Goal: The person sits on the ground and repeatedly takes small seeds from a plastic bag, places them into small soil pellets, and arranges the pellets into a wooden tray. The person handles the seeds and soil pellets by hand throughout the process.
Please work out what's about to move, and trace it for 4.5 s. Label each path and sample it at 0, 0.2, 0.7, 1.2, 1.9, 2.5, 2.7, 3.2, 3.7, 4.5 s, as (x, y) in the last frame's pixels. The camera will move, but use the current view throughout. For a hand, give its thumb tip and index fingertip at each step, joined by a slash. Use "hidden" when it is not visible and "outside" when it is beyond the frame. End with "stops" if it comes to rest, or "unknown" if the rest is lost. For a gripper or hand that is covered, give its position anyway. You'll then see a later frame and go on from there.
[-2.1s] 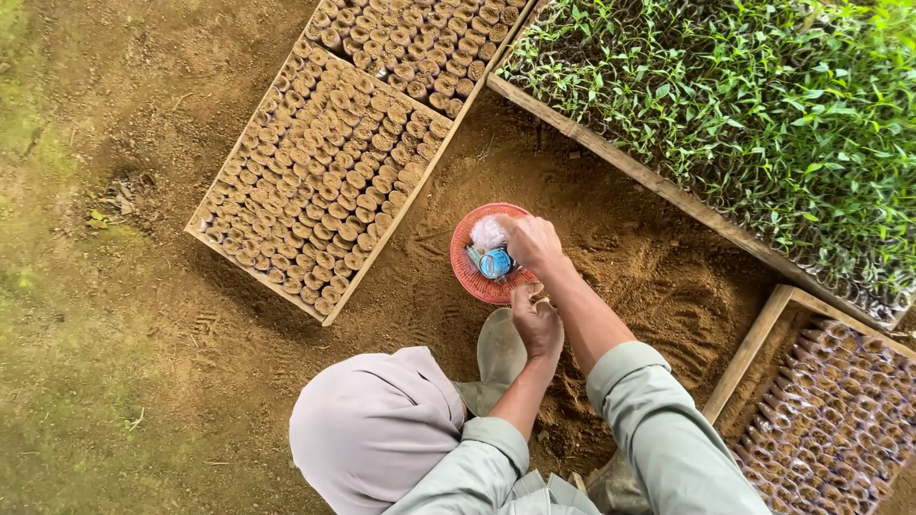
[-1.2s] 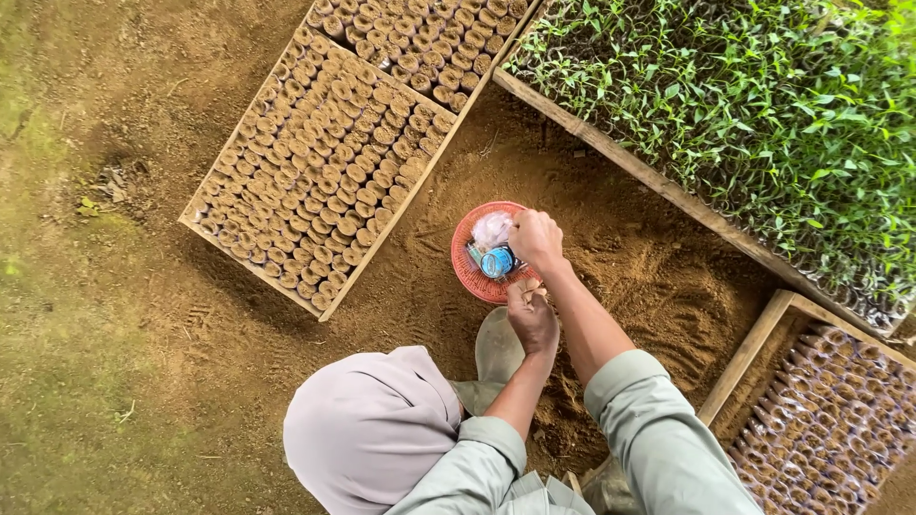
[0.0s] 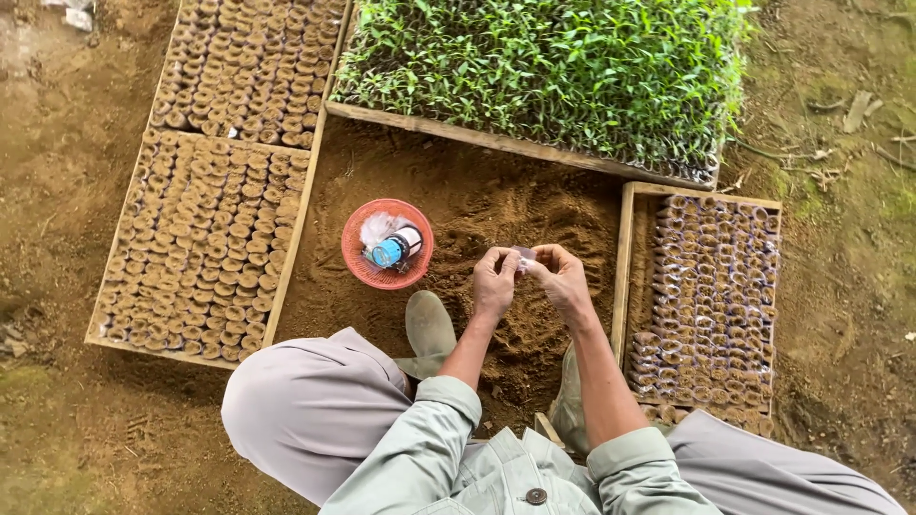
small clear plastic seedling bag: (524, 260) (530, 267) (534, 278) (526, 278) (519, 283) (533, 276) (532, 274) (526, 275) (520, 277) (507, 279)
left hand: (517, 253)/(519, 255) (527, 261)/(529, 265) (531, 267)/(535, 272) (520, 267)/(522, 275) (512, 269)/(518, 278) (533, 291)/(532, 269) (538, 294)/(532, 263) (528, 285)/(529, 283) (514, 283)/(516, 285) (502, 283)/(505, 287)
right hand: (522, 265)/(528, 256) (532, 264)/(532, 268) (531, 282)/(541, 278) (525, 281)/(531, 274) (525, 279)/(527, 278) (539, 273)/(540, 275) (533, 271)/(538, 276) (532, 274)/(535, 278) (533, 272)/(536, 278) (507, 317)/(506, 314)

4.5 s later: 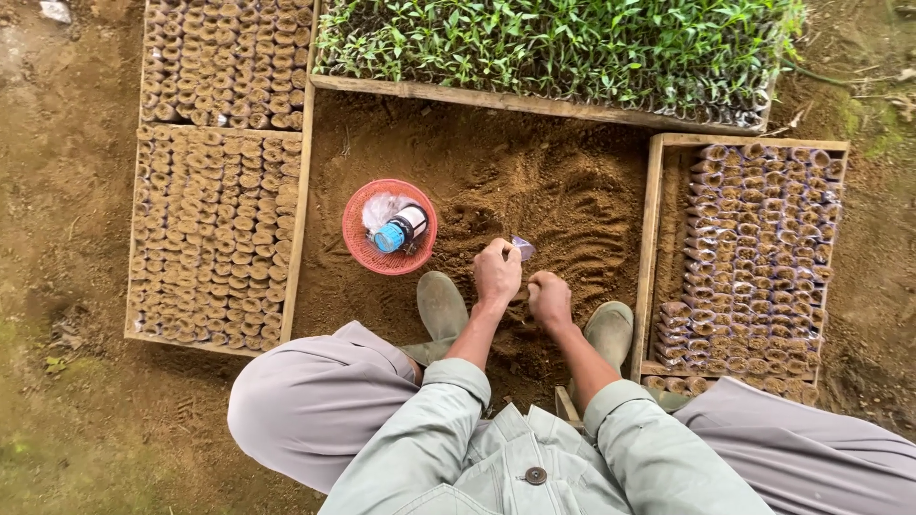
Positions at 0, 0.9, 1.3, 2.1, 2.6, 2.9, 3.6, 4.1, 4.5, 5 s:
small clear plastic seedling bag: (522, 249) (530, 254) (535, 249) (542, 266) (530, 263) stops
left hand: (517, 254)/(520, 258) (534, 261)/(537, 263) (537, 260)/(540, 264) (534, 249)/(540, 247) (517, 244)/(524, 243) (518, 243)/(526, 240) (521, 241)/(528, 239) stops
right hand: (529, 286)/(528, 282) (545, 268)/(535, 253) (540, 255)/(546, 250) (549, 263)/(552, 257) (594, 241)/(615, 221) (569, 276)/(573, 260) (569, 278)/(570, 270) (548, 267)/(541, 256) (549, 268)/(546, 254) (536, 268)/(544, 264)

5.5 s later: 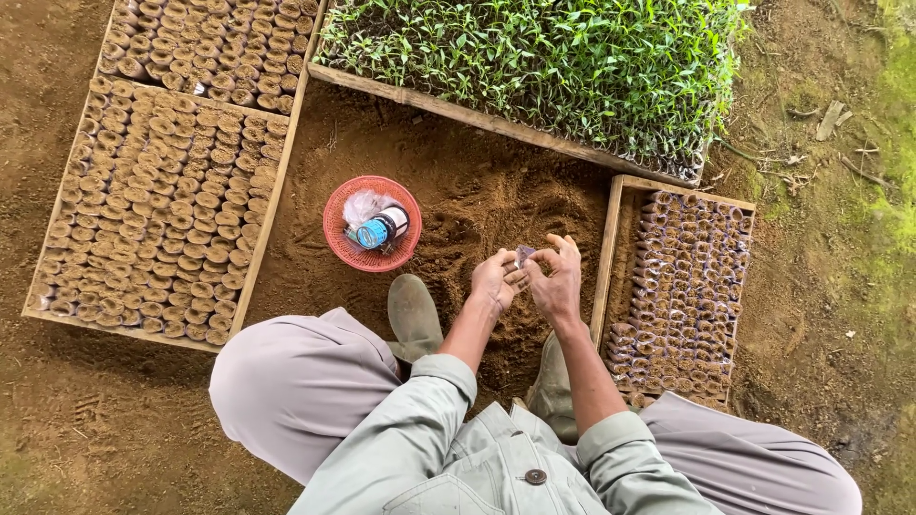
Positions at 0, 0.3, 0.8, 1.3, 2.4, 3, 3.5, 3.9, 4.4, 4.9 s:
left hand: (511, 252)/(508, 253) (508, 247)/(516, 247) (501, 242)/(519, 242) (502, 240)/(520, 240) (509, 242)/(524, 242) (511, 242)/(526, 241) (511, 243)/(527, 245) (518, 253)/(532, 254) (520, 233)/(537, 230) (503, 234)/(520, 230)
right hand: (527, 262)/(528, 261) (535, 251)/(538, 252) (497, 321)/(514, 302) (520, 306)/(522, 302) (544, 258)/(536, 247) (525, 275)/(527, 266) (530, 272)/(531, 269) (532, 275)/(533, 274) (551, 264)/(552, 263) (493, 318)/(498, 314)

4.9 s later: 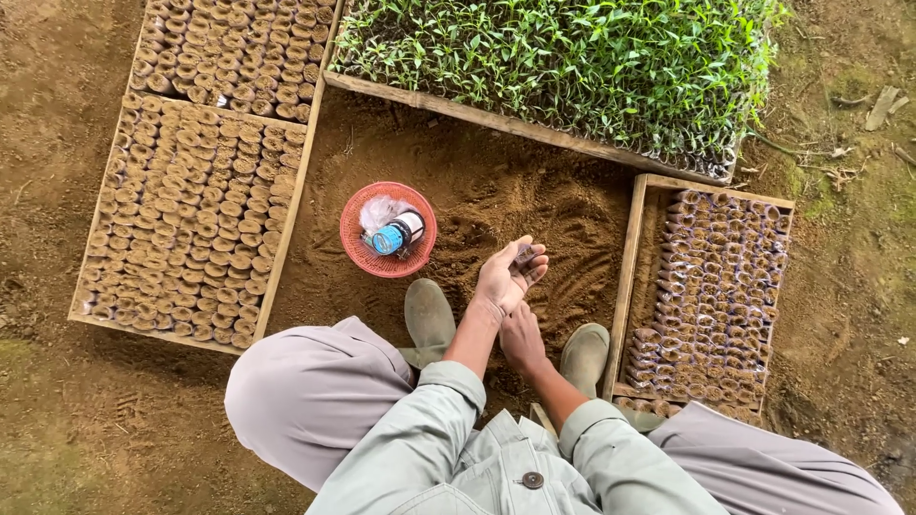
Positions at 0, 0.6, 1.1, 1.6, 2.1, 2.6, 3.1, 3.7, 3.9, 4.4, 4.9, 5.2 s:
small clear plastic seedling bag: (524, 256) (528, 264) (524, 266) (528, 266) (528, 266) (527, 268) (530, 266) (539, 260) stops
left hand: (510, 240)/(528, 235) (510, 243)/(527, 242) (514, 243)/(525, 247) (518, 243)/(528, 246) (519, 243)/(530, 247) (516, 243)/(529, 244) (520, 243)/(533, 243) (529, 245)/(541, 244) stops
right hand: (500, 324)/(506, 320) (572, 286)/(569, 284) (541, 258)/(539, 255) (546, 263)/(541, 257) (550, 274)/(540, 255) (533, 279)/(532, 275) (534, 275)/(533, 268) (549, 268)/(550, 263) (544, 269)/(546, 255) (542, 273)/(542, 268) stops

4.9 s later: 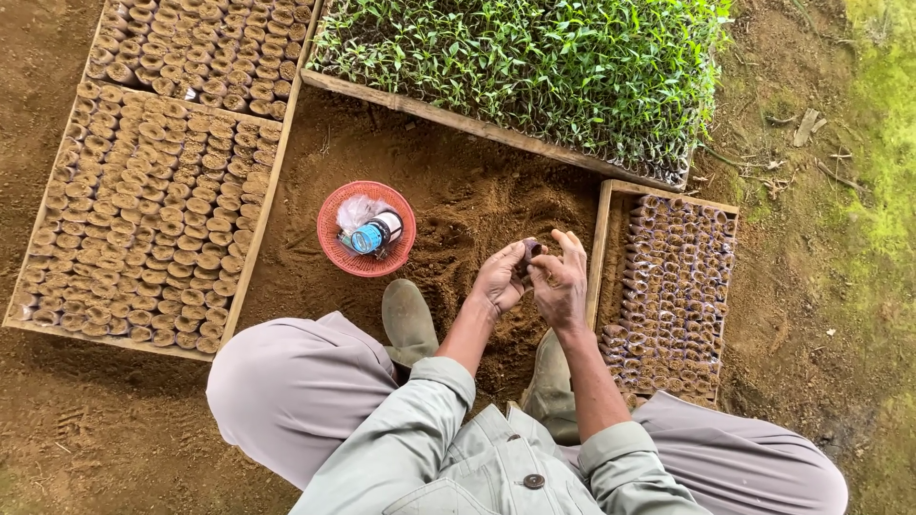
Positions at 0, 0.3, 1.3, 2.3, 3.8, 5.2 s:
right hand: (532, 265)/(534, 263) (537, 262)/(538, 262) (550, 257)/(547, 253) (552, 267)/(553, 262) (531, 242)/(535, 236) (550, 252)/(551, 246)

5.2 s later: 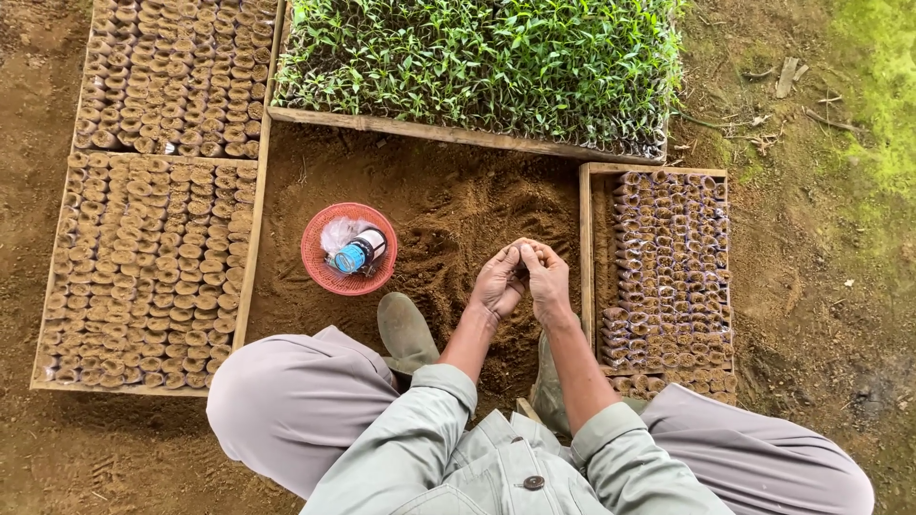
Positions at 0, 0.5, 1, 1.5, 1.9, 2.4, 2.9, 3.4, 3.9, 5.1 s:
small clear plastic seedling bag: (521, 259) (518, 254) (498, 254) (491, 253) (488, 247) (489, 248) (500, 255) (502, 258) (511, 257) (523, 264)
left hand: (515, 247)/(522, 240) (506, 244)/(515, 237) (484, 242)/(497, 238) (480, 246)/(488, 240) (476, 238)/(485, 229) (477, 239)/(485, 229) (490, 246)/(498, 237) (493, 246)/(502, 240) (499, 245)/(512, 241) (513, 250)/(525, 250)
right hand: (528, 243)/(528, 237) (524, 245)/(533, 238) (500, 258)/(500, 258) (503, 252)/(508, 252) (482, 338)/(497, 323) (499, 331)/(495, 325) (510, 256)/(504, 245) (516, 246)/(515, 240) (516, 245)/(515, 240) (543, 254)/(545, 247)

